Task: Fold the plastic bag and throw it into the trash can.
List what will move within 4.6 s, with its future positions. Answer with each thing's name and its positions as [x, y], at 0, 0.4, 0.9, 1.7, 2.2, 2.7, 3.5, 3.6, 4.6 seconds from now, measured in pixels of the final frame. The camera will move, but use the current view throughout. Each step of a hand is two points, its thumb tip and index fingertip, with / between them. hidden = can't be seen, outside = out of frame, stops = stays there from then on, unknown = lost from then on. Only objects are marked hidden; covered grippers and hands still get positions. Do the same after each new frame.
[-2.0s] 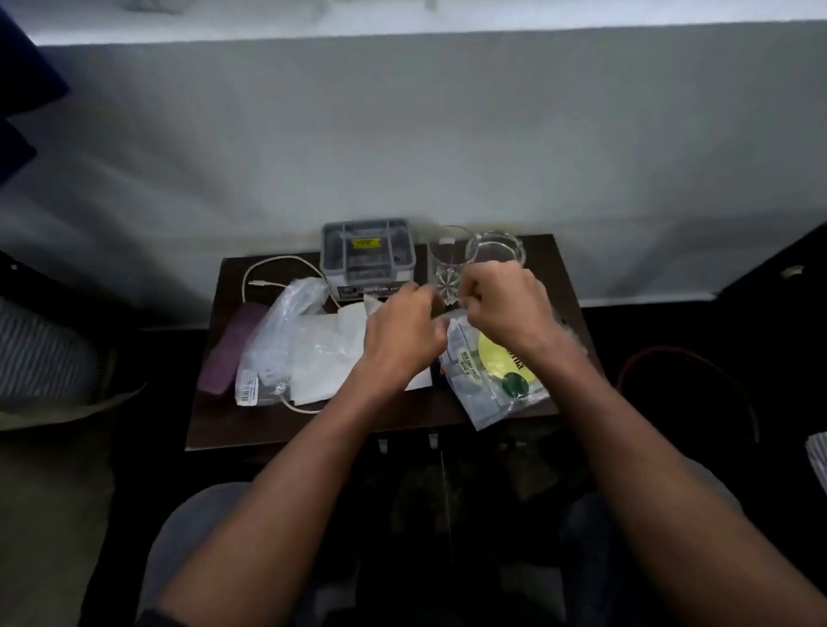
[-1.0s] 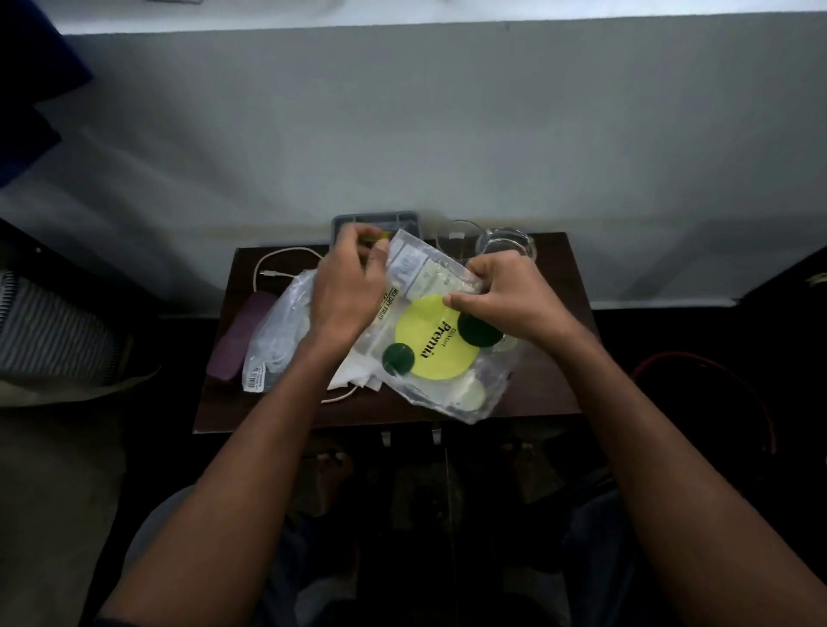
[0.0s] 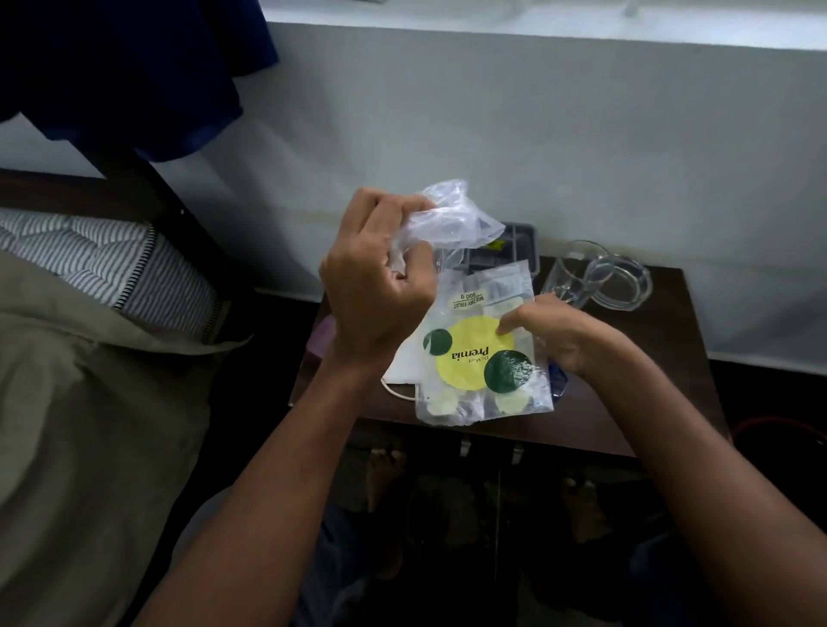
plastic bag with yellow and green label: [478, 346] [486, 353] [493, 323] [491, 326] [515, 276] [630, 276] [821, 478] [808, 489] [805, 505]
clear crumpled plastic bag: [443, 226] [496, 271] [517, 246] [496, 307] [518, 351] [635, 353] outside [814, 531] hidden
left hand: [406, 244]/[423, 213] [489, 329]/[514, 315] [482, 249]/[433, 241] [436, 305]/[450, 300] [464, 226]/[499, 252] [627, 284]/[620, 253] outside outside/[824, 472] [732, 366]/[747, 361]
right hand: [498, 333]/[489, 323] [532, 259]/[479, 281] [515, 303]/[507, 289] [573, 253]/[538, 297] [521, 328]/[521, 307] [661, 276]/[664, 271] outside outside [733, 381]/[727, 380]

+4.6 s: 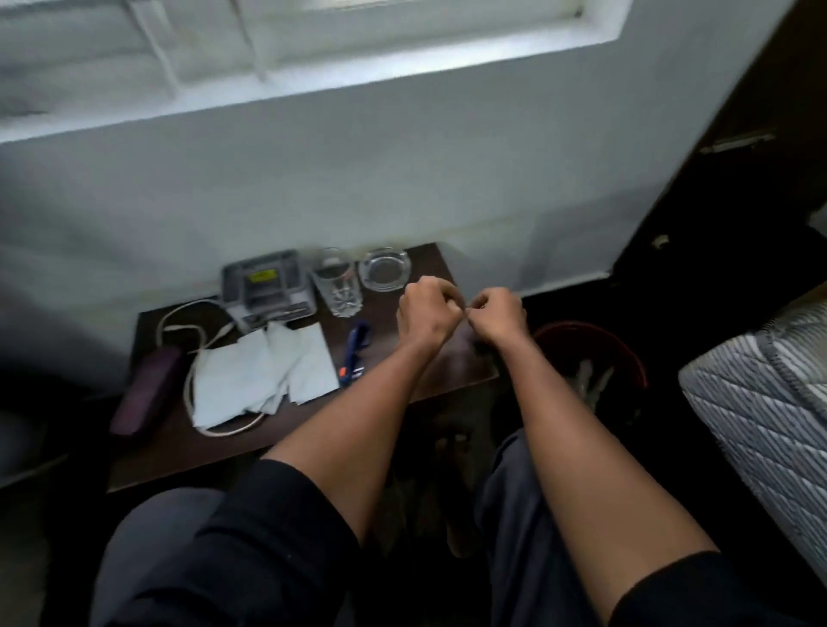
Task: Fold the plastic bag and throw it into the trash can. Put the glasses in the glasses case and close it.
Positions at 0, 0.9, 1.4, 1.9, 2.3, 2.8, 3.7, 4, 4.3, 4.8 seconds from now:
maroon glasses case: [147, 390] [147, 390] [147, 390] [147, 390] [161, 364] [170, 346] [325, 323] [335, 306] [340, 301] [312, 316]
left hand: [447, 303]/[460, 296] [269, 343]/[278, 340] [299, 335]/[302, 329] [237, 352]/[246, 341] [166, 386]/[132, 361] [172, 364]/[163, 366] [324, 349]/[321, 311] [329, 321]/[331, 307] [324, 308]/[331, 310] [283, 289]/[283, 315]
right hand: [467, 313]/[468, 314] [317, 340]/[307, 339] [343, 337]/[323, 348] [257, 349]/[249, 349] [193, 376]/[184, 372] [176, 354]/[195, 349] [327, 308]/[335, 313] [329, 305]/[332, 304] [330, 300]/[339, 303] [333, 338]/[325, 314]

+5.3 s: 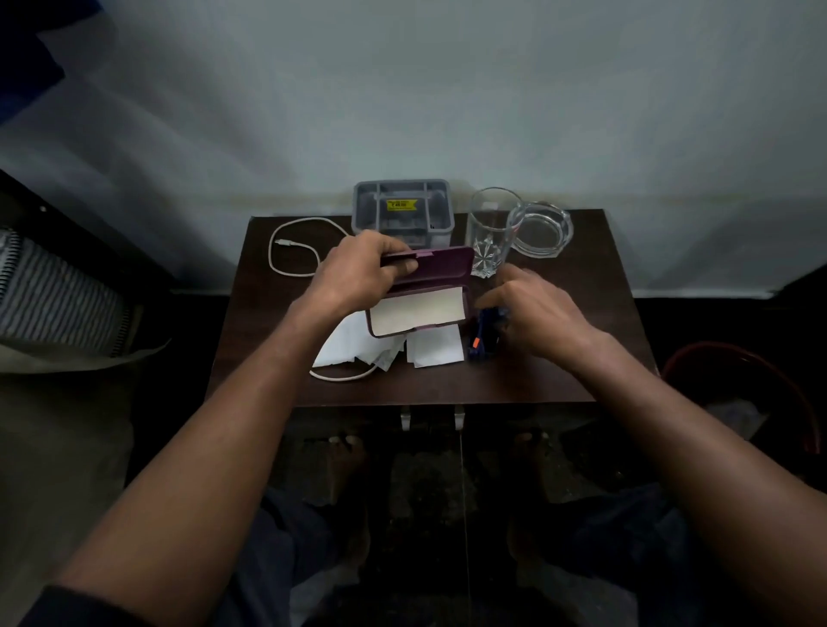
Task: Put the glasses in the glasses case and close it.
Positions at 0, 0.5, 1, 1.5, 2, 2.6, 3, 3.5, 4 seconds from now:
maroon glasses case: [420, 292] [423, 292] [420, 302] [435, 302] [442, 311] [438, 314] [436, 319] [455, 317] [443, 307]
blue sunglasses: [486, 332] [485, 302] [465, 286] [453, 300] [450, 333] [449, 342] [440, 340] [451, 339] [445, 328]
left hand: [416, 263]/[419, 261] [407, 265]/[410, 272] [410, 273]/[421, 276] [412, 295]/[430, 292] [410, 295]/[435, 290] [411, 302]/[432, 293] [421, 302]/[443, 287] [426, 297]/[446, 289] [420, 285]/[443, 287]
right hand: [495, 321]/[470, 304] [495, 294]/[480, 286] [462, 303]/[446, 282] [451, 297]/[443, 288] [467, 315]/[468, 303] [463, 339]/[447, 320] [464, 329]/[456, 313] [503, 299]/[492, 297] [483, 293]/[465, 302]

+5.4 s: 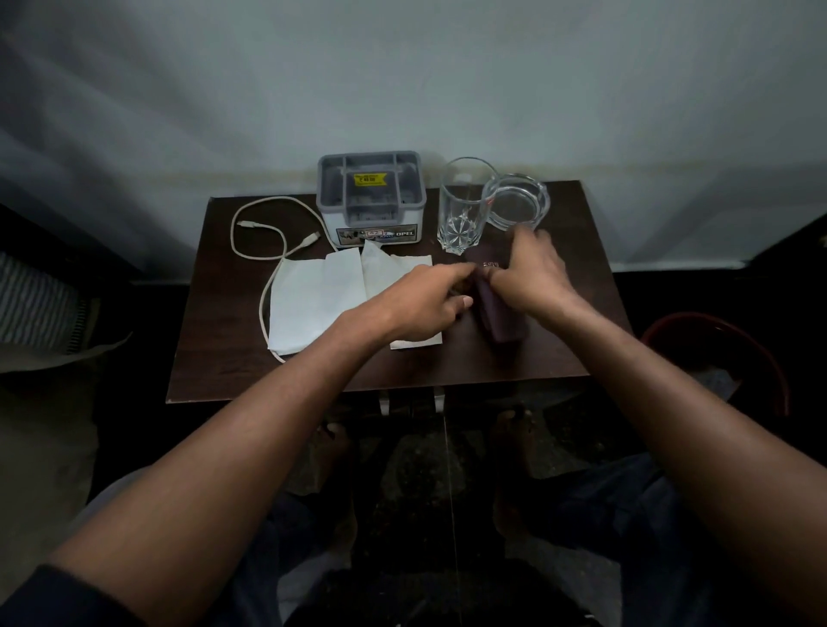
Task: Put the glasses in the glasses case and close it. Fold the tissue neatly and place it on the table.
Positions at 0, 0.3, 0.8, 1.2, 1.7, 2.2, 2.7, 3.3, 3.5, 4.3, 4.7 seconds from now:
maroon glasses case: [499, 306] [492, 297] [479, 281] stops
white tissues: [346, 295] [346, 295] [346, 295] [346, 295] [308, 318] [329, 314] [333, 323] [322, 326] [326, 326] [386, 293] [405, 292]
left hand: [461, 300]/[474, 281] [420, 303]/[427, 296] [377, 305]/[373, 284] [315, 298]/[317, 271] [331, 244]/[309, 265] [291, 300]/[267, 250] [309, 291]/[296, 284] [314, 305]/[281, 277] [314, 297]/[279, 274] [348, 275]/[349, 268] [367, 300]/[347, 294]
right hand: [482, 269]/[509, 240] [457, 271]/[457, 263] [420, 298]/[433, 266] [351, 279]/[377, 290] [317, 302]/[305, 307] [332, 294]/[332, 295] [321, 297]/[294, 297] [305, 298]/[309, 295] [312, 293]/[296, 296] [387, 273]/[396, 263] [425, 281]/[423, 267]

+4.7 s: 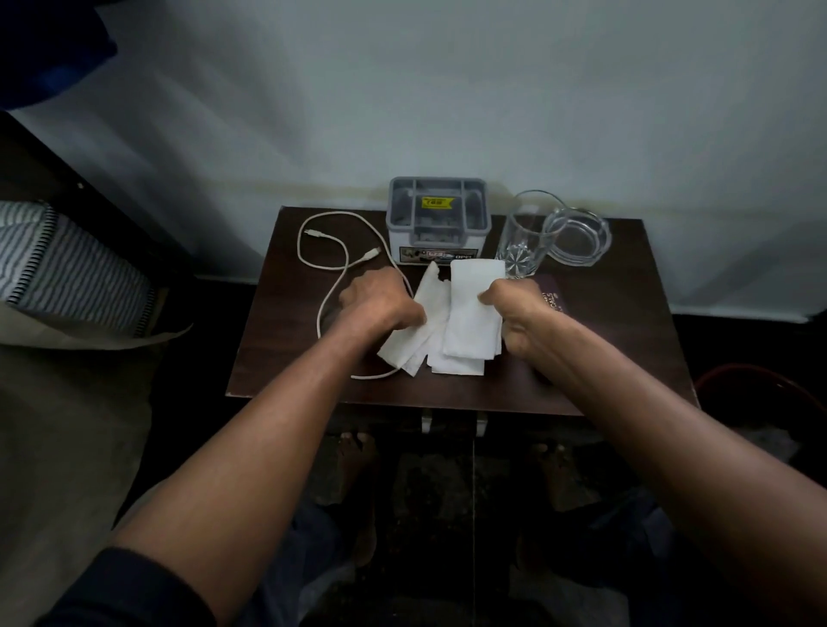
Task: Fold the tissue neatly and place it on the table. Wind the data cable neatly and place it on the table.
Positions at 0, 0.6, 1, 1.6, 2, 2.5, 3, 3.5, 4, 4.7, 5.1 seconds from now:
white tissues: [460, 314] [453, 299] [456, 305] [500, 308] [490, 298] [457, 283] [417, 286] [404, 252] [418, 340] stops
white data cable: [346, 265] [346, 265] [346, 265] [346, 265] [346, 265] [346, 265] [346, 265] [346, 265] [346, 265] [367, 310] [351, 301]
left hand: [423, 318]/[403, 310] [428, 269]/[426, 279] [464, 282]/[457, 281] [467, 323]/[431, 308] [461, 315]/[457, 306] [435, 271]/[458, 287] [425, 276]/[419, 275] [419, 272]/[412, 256] [417, 322]/[413, 319] [368, 322]/[369, 290] [334, 281]/[327, 299]
right hand: [481, 305]/[479, 291] [494, 299]/[486, 288] [462, 257]/[451, 273] [516, 288]/[510, 278] [495, 291]/[494, 279] [463, 291]/[466, 274] [435, 292]/[439, 273] [432, 257]/[436, 239] [483, 314]/[489, 283] [372, 287]/[367, 283] [353, 285]/[341, 288]

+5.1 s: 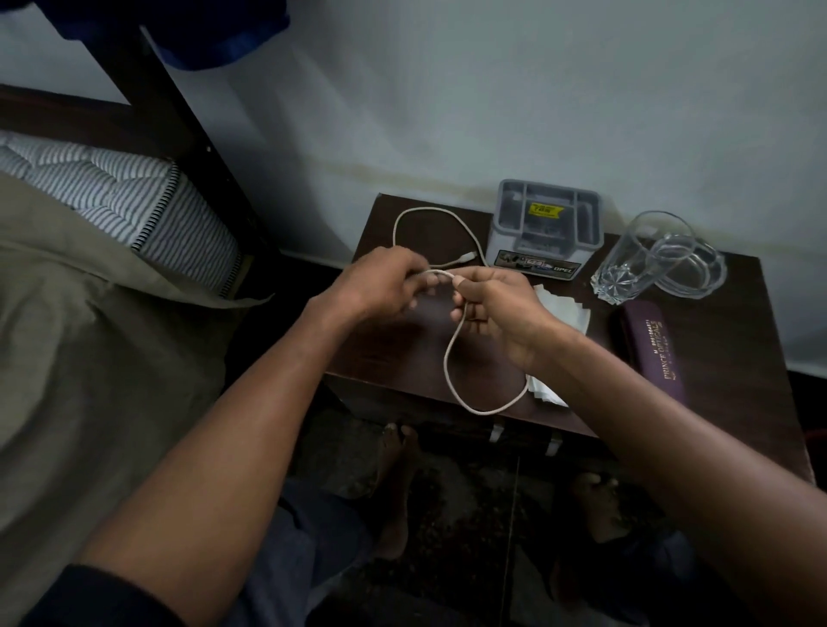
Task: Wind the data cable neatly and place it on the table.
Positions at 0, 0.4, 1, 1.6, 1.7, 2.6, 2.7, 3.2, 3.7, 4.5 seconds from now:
white data cable: [452, 297] [431, 259] [453, 222] [435, 255] [442, 267] [451, 257] [450, 258] [447, 245] [494, 268] [497, 273]
left hand: [434, 274]/[425, 291] [405, 185]/[429, 183] [423, 200]/[432, 199] [436, 241]/[435, 266] [443, 246]/[442, 283] [450, 228]/[446, 273] [457, 227]/[441, 257] [450, 218]/[448, 256] [516, 225]/[489, 260] [475, 240]/[470, 256]
right hand: [453, 281]/[442, 283] [410, 310]/[405, 328] [472, 239]/[481, 254] [442, 279]/[443, 273] [451, 265]/[463, 262] [459, 253]/[458, 266] [469, 240]/[471, 257] [448, 275]/[451, 302] [516, 218]/[518, 241] [515, 251]/[500, 245]

